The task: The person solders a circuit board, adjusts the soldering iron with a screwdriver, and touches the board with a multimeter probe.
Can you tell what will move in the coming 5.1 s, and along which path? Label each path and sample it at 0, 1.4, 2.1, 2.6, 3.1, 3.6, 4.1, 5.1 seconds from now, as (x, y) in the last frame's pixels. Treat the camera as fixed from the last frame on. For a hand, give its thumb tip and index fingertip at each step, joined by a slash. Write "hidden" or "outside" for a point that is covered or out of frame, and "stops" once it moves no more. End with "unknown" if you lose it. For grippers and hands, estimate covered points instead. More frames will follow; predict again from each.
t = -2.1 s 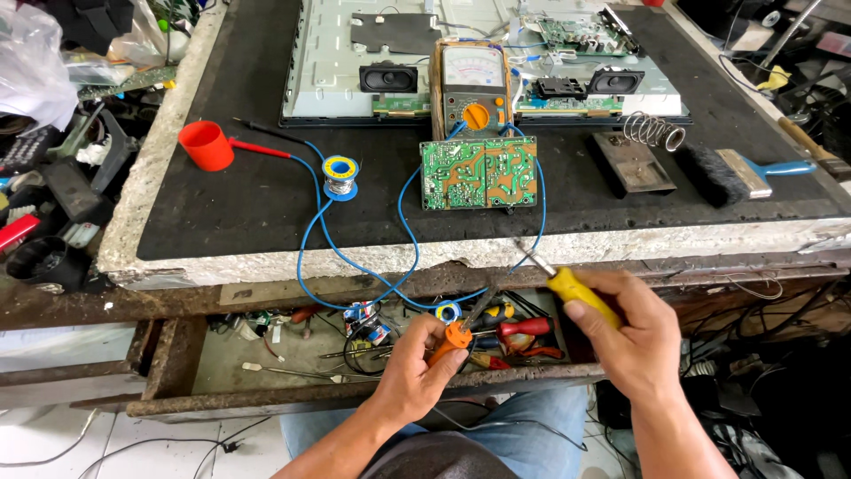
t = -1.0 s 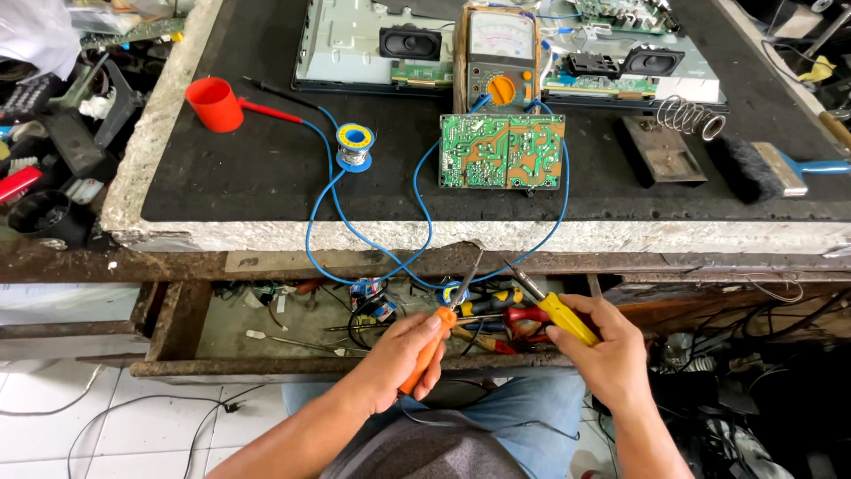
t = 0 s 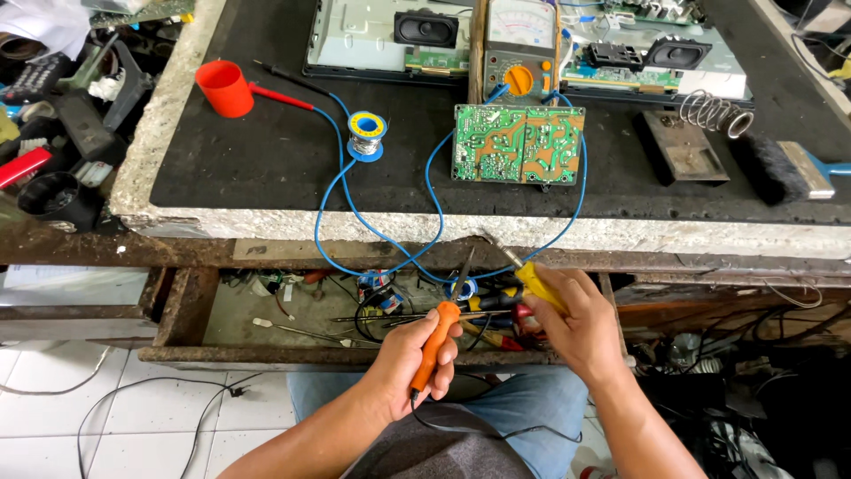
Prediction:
orange-handled soldering iron: (447, 315) (465, 281) (463, 286) (462, 287) (461, 288) (460, 289) (458, 289) (450, 278)
yellow-handled screwdriver: (529, 275) (573, 292) (575, 297) (571, 298) (569, 299) (570, 301) (571, 298) (573, 319)
left hand: (433, 312)/(460, 334) (468, 306)/(461, 282) (463, 311)/(452, 289) (461, 311)/(448, 290) (460, 312)/(448, 290) (460, 313)/(448, 291) (459, 315)/(449, 293) (446, 300)/(443, 295)
right hand: (530, 299)/(537, 268) (572, 318)/(591, 290) (574, 328)/(597, 280) (568, 324)/(591, 306) (584, 312)/(575, 288) (564, 333)/(595, 302) (568, 323)/(583, 296) (582, 339)/(579, 315)

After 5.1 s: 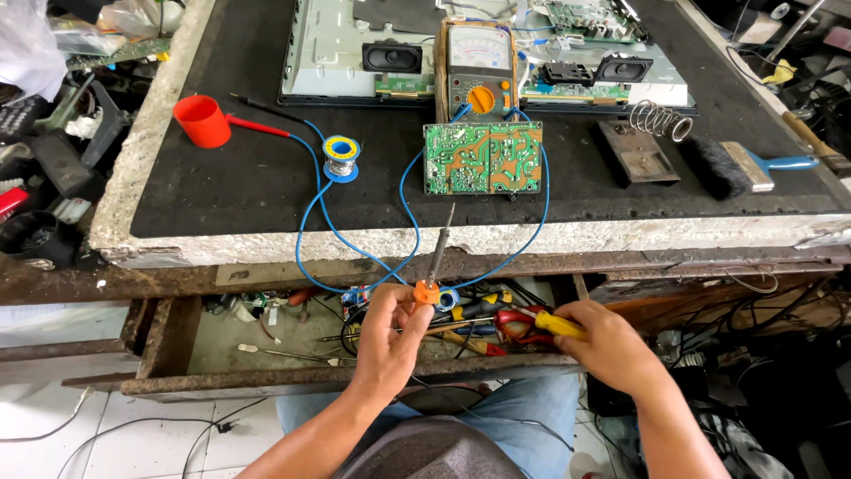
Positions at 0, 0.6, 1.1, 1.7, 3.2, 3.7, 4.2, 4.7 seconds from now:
orange-handled soldering iron: (427, 289) (524, 322) (716, 303) (632, 278) (550, 237) (544, 236) (542, 237) (538, 239)
yellow-handled screwdriver: (549, 322) (522, 295) stops
blue and yellow solder wire spool: (340, 158) (340, 158) (340, 158) (343, 136) (411, 193) stops
left hand: (425, 310)/(422, 306) (511, 355)/(514, 330) (404, 307)/(406, 294) (367, 150)/(340, 130) (433, 187)/(427, 193) stops
right hand: (559, 341)/(556, 318) (510, 353)/(510, 322) (721, 342)/(720, 326) (644, 329)/(662, 294) (553, 257)/(565, 245) (546, 258)/(561, 247) stops

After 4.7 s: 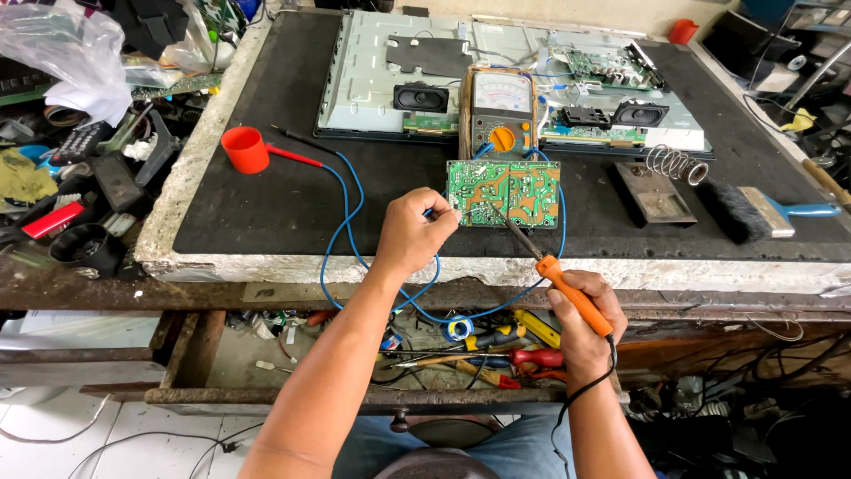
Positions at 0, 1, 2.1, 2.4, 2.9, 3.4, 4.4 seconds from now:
orange-handled soldering iron: (552, 270) (552, 269) (555, 264) (559, 264) (559, 262) (554, 264) (585, 273)
blue and yellow solder wire spool: (431, 217) (431, 217) (397, 143) (387, 167) stops
left hand: (457, 217)/(451, 222) (455, 218)/(449, 224) (409, 172)/(409, 149) (413, 341)/(412, 352) (347, 356)/(344, 362) (344, 324)/(347, 320) (317, 327)/(310, 321)
right hand: (555, 292)/(569, 281) (554, 291)/(569, 279) (558, 287)/(572, 270) (560, 287)/(576, 269) (564, 283)/(577, 270) (556, 286)/(572, 269) (593, 303)/(604, 283)

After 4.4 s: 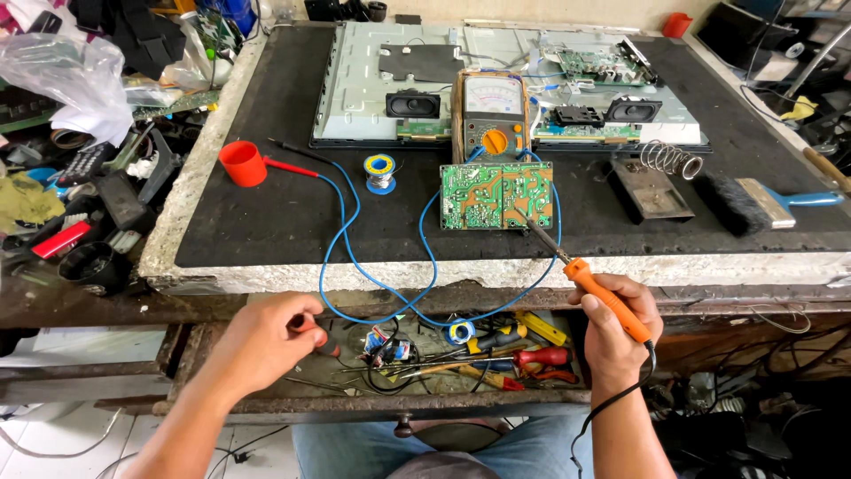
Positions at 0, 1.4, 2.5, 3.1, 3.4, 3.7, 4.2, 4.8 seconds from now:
orange-handled soldering iron: (581, 273) (565, 272) (553, 273) stops
red desoldering pump: (316, 337) (360, 165) (438, 142) (452, 150) (455, 151) (466, 153) (476, 159) (478, 160)
left hand: (318, 336)/(311, 330) (331, 126)/(383, 177) (453, 143)/(458, 129) (472, 154)/(475, 141) (477, 157)/(476, 136) (489, 165)/(489, 149) (498, 165)/(499, 154) (499, 166)/(498, 153)
right hand: (590, 302)/(601, 282) (571, 295)/(585, 278) (558, 296)/(574, 281) stops

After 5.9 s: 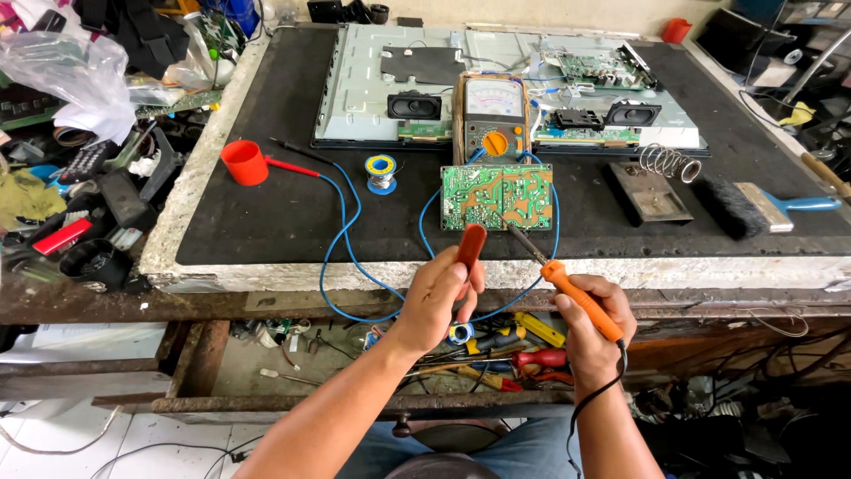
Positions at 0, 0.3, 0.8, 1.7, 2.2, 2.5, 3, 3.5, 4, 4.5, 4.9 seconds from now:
orange-handled soldering iron: (557, 275) (554, 270) (548, 266) (554, 260) (553, 260) (553, 261) (594, 284) (558, 276) (552, 272) (555, 269) (562, 259)
red desoldering pump: (464, 267) (433, 205) (441, 164) (455, 166) (458, 167) (462, 170) (483, 299) (453, 264) (419, 215) (424, 216) (426, 215)
left hand: (463, 264)/(482, 288) (459, 213)/(460, 196) (463, 168)/(462, 158) (479, 171)/(477, 154) (483, 173)/(481, 156) (485, 177)/(484, 164) (471, 307)/(483, 337) (478, 282)/(461, 259) (438, 232)/(429, 206) (439, 228)/(432, 209) (439, 229)/(434, 212)
right hand: (565, 297)/(582, 281) (557, 292)/(572, 276) (555, 288)/(568, 271) (563, 284)/(574, 265) (561, 284)/(575, 264) (562, 286)/(575, 267) (605, 312)/(617, 289) (564, 300)/(575, 280) (559, 293)/(568, 273) (567, 290)/(570, 271) (576, 280)/(579, 258)

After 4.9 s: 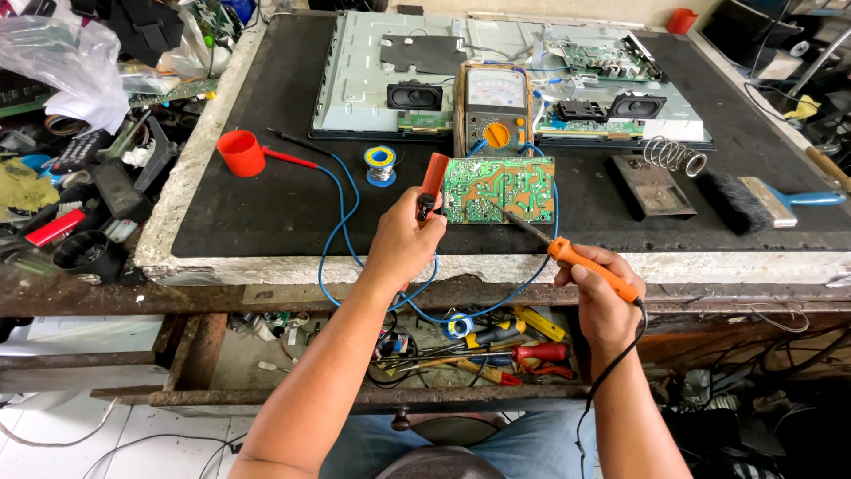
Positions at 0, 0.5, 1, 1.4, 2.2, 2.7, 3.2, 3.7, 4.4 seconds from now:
orange-handled soldering iron: (564, 250) (565, 245) (556, 260) (552, 262) (545, 264) (553, 260) (556, 250) (565, 238) (526, 273)
red desoldering pump: (427, 205) (428, 204) (433, 193) (434, 194) (434, 194) (435, 183) stops
left hand: (440, 219)/(435, 202) (442, 220)/(439, 203) (442, 209)/(433, 189) (441, 206)/(436, 196) (441, 209)/(437, 201) (436, 202)/(432, 182) stops
right hand: (578, 271)/(581, 249) (580, 262)/(581, 243) (563, 279)/(572, 260) (559, 282)/(569, 263) (545, 289)/(557, 267) (555, 287)/(567, 264) (563, 274)/(573, 249) (569, 259)/(576, 231) (517, 298)/(534, 277)

